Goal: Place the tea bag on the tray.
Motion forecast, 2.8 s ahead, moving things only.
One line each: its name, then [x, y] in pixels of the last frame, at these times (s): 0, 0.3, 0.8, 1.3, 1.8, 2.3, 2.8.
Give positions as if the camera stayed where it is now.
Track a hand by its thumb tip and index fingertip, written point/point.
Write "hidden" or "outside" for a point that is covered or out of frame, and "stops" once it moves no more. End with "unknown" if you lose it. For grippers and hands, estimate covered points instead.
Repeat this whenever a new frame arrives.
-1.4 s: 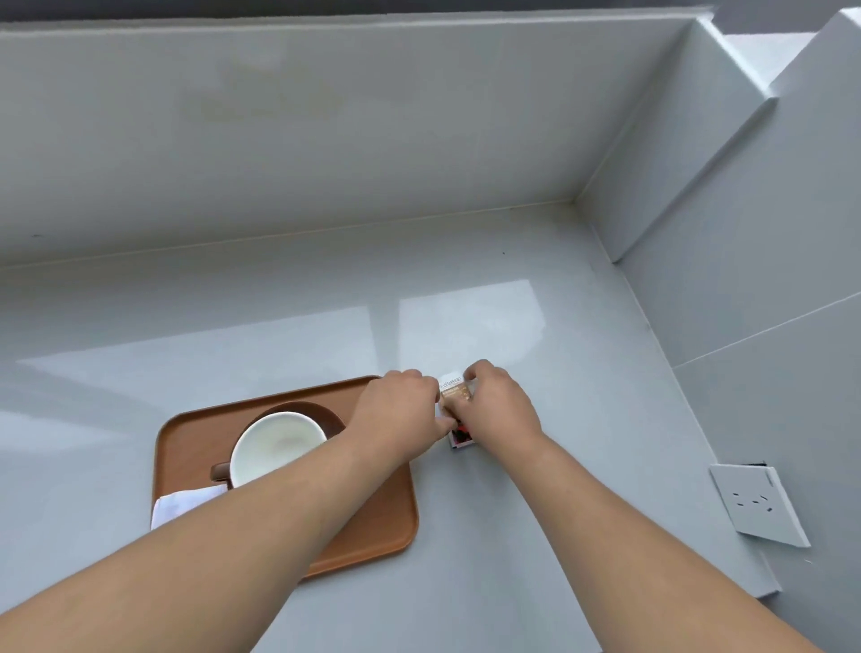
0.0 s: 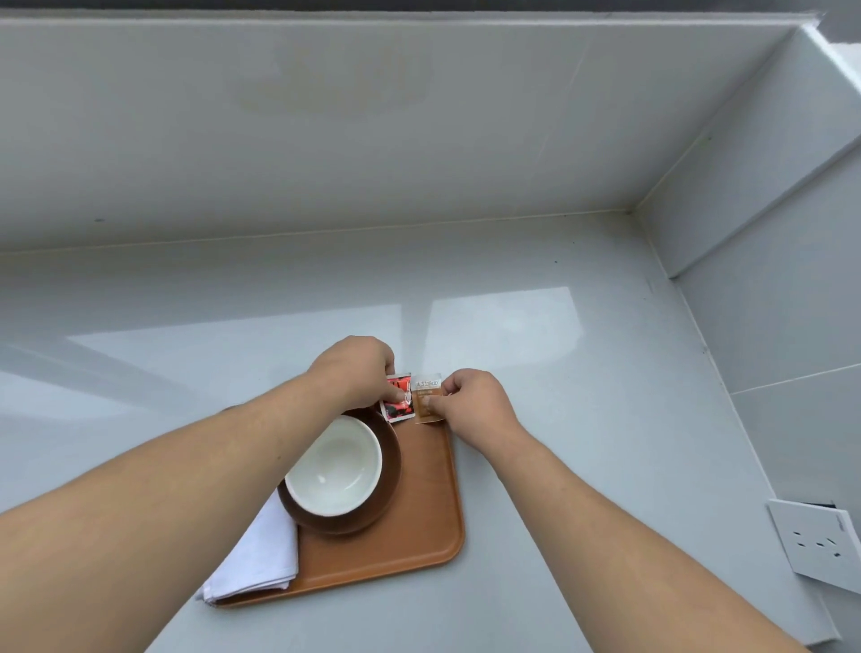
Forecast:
left hand: [405, 396]/[382, 383] [398, 412]/[370, 386] [400, 405]/[366, 382] [400, 406]/[361, 385] [405, 407]/[366, 383] stops
right hand: [427, 402]/[442, 405] [421, 404]/[444, 404] [414, 412]/[448, 400] [417, 398]/[446, 401] [403, 402]/[445, 401] stops

